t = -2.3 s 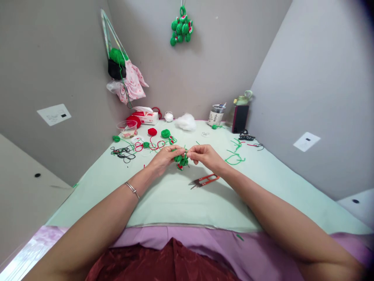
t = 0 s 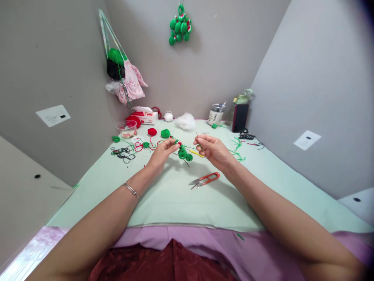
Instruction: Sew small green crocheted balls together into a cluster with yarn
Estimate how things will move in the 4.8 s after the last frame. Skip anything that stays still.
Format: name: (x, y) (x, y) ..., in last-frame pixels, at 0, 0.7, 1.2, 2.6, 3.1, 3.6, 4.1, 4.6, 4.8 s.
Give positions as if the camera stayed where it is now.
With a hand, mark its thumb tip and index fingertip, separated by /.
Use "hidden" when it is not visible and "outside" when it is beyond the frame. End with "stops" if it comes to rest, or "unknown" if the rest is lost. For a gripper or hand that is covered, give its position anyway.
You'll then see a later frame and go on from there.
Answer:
green crocheted ball cluster with red and white trim: (184, 154) (187, 156) (187, 157) (189, 159) (189, 159) (188, 165) (189, 166) (187, 157) (183, 155)
thin metal sewing needle: (197, 137) (187, 149) (186, 150) (186, 151) (182, 149) (186, 146) (190, 142) (195, 138) (188, 147)
left hand: (182, 146)/(180, 145) (182, 144)/(180, 147) (183, 145)/(183, 150) (185, 148)/(183, 151) (186, 150)/(184, 148) (189, 154)/(185, 155) (189, 157)/(184, 156) (185, 149)/(181, 148) (181, 146)/(178, 144)
right hand: (197, 140)/(196, 141) (190, 150)/(188, 152) (189, 153)/(187, 155) (189, 152)/(186, 155) (189, 151)/(187, 151) (188, 154)/(184, 156) (187, 154)/(182, 157) (195, 140)/(197, 144) (191, 145)/(192, 148)

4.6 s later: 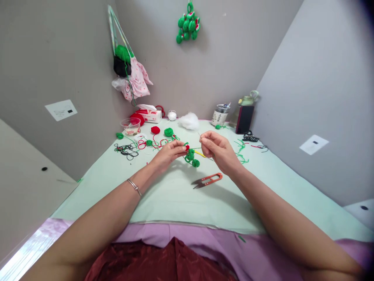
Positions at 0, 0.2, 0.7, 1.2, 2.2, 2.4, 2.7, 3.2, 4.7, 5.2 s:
green crocheted ball cluster with red and white trim: (191, 156) (187, 154) (189, 155) (190, 158) (190, 167) (190, 166) (191, 169) (186, 166) (179, 156) (181, 158)
thin metal sewing needle: (200, 137) (193, 145) (190, 147) (192, 149) (195, 152) (194, 153) (198, 146) (204, 135) (192, 148) (192, 149)
left hand: (189, 147)/(185, 147) (185, 144)/(182, 142) (185, 145)/(182, 142) (190, 148)/(187, 145) (197, 158)/(193, 160) (196, 155)/(194, 158) (198, 158)/(194, 161) (197, 157)/(194, 156) (189, 147)/(188, 148) (190, 148)/(188, 150)
right hand: (200, 139)/(201, 143) (196, 144)/(197, 147) (195, 150)/(193, 153) (191, 149)/(191, 153) (193, 149)/(196, 153) (194, 148)/(195, 152) (197, 143)/(199, 146) (203, 136)/(205, 140) (196, 148)/(195, 152) (194, 149)/(194, 152)

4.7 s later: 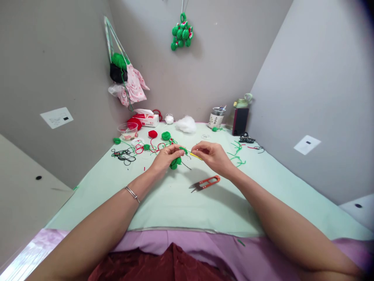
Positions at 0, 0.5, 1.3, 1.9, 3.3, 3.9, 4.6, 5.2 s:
green crocheted ball cluster with red and white trim: (176, 160) (178, 162) (178, 164) (179, 169) (177, 173) (173, 159) (176, 161) (177, 163)
orange thread snips: (206, 183) (206, 183) (206, 183) (206, 183) (206, 183) (206, 183) (204, 175) (192, 154)
thin metal sewing needle: (189, 152) (189, 153) (191, 149) (192, 151) (198, 145) hidden hidden hidden
left hand: (186, 151)/(185, 152) (187, 152)/(185, 154) (188, 154)/(185, 155) (193, 161)/(190, 165) (194, 165)/(190, 167) (180, 145)/(175, 149) (184, 151)/(182, 148) (187, 153)/(183, 153)
right hand: (193, 152)/(192, 155) (190, 153)/(191, 156) (190, 155)/(186, 148) (192, 149)/(194, 152) (199, 144)/(202, 148) (202, 168)/(201, 169) (200, 172)/(197, 172) (191, 154)/(193, 161)

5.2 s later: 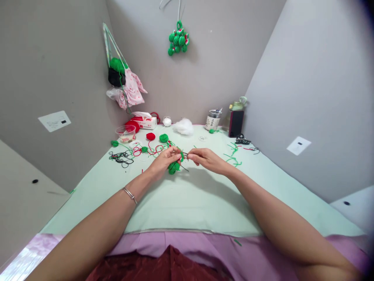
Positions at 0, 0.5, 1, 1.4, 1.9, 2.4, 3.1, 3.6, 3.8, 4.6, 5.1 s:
green crocheted ball cluster with red and white trim: (175, 165) (175, 166) (175, 166) (175, 162) (170, 164) (179, 172) (183, 173) stops
orange thread snips: (189, 156) (187, 158) (188, 157) (206, 176) (207, 187) stops
small green crocheted ball with yarn tail: (144, 149) (144, 149) (144, 149) (144, 149) (144, 149) (144, 149) (144, 149) (159, 156) (165, 159) (183, 163) (184, 167)
thin metal sewing needle: hidden hidden hidden hidden hidden hidden hidden (193, 149) (192, 152) (188, 156) (188, 150)
left hand: (184, 155)/(181, 155) (184, 157)/(184, 156) (184, 156)/(184, 156) (178, 151)/(177, 147) (179, 153)/(179, 150) (187, 162)/(185, 160) (144, 146)/(144, 145) (152, 143)/(153, 143) (167, 143)/(167, 146) (174, 142)/(176, 150) (183, 156)/(188, 152)
right hand: (188, 155)/(190, 163) (188, 157)/(189, 164) (188, 156)/(189, 163) (193, 162)/(193, 170) (208, 160)/(206, 165) (201, 159)/(200, 162) (197, 155)/(193, 151) (193, 154)/(193, 153) (192, 152)/(192, 151) (187, 156)/(189, 157) (190, 150)/(191, 151)

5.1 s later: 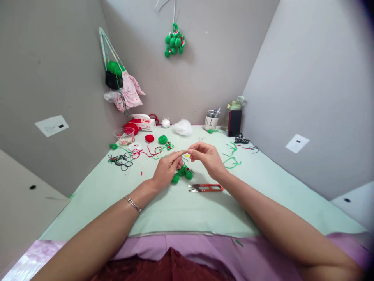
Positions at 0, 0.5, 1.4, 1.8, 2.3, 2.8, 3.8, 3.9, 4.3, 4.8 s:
left hand: (181, 158)/(187, 153) (180, 158)/(186, 147) (181, 162)/(187, 151) (181, 162)/(187, 152) (180, 162)/(186, 154) (179, 161)/(186, 152) (178, 162)/(186, 153) (179, 160)/(185, 154) (182, 156)/(181, 157) (183, 158)/(179, 161)
right hand: (188, 151)/(190, 152) (188, 152)/(186, 156) (186, 154)/(185, 158) (186, 155)/(185, 158) (186, 156)/(185, 159) (184, 157)/(186, 160) (184, 155)/(186, 159) (185, 154)/(186, 158) (183, 158)/(183, 162) (187, 156)/(186, 159)

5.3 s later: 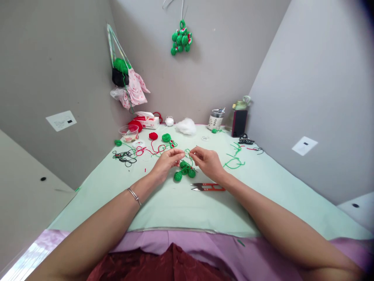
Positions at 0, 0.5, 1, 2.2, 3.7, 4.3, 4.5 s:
green crocheted ball cluster with red and white trim: (185, 173) (185, 173) (185, 173) (185, 173) (183, 159) stops
right hand: (191, 155)/(190, 158) (189, 157)/(188, 160) (189, 157)/(188, 160) (191, 151)/(192, 154) (194, 149)/(191, 149) (193, 151)/(197, 157) (193, 149)/(198, 157)

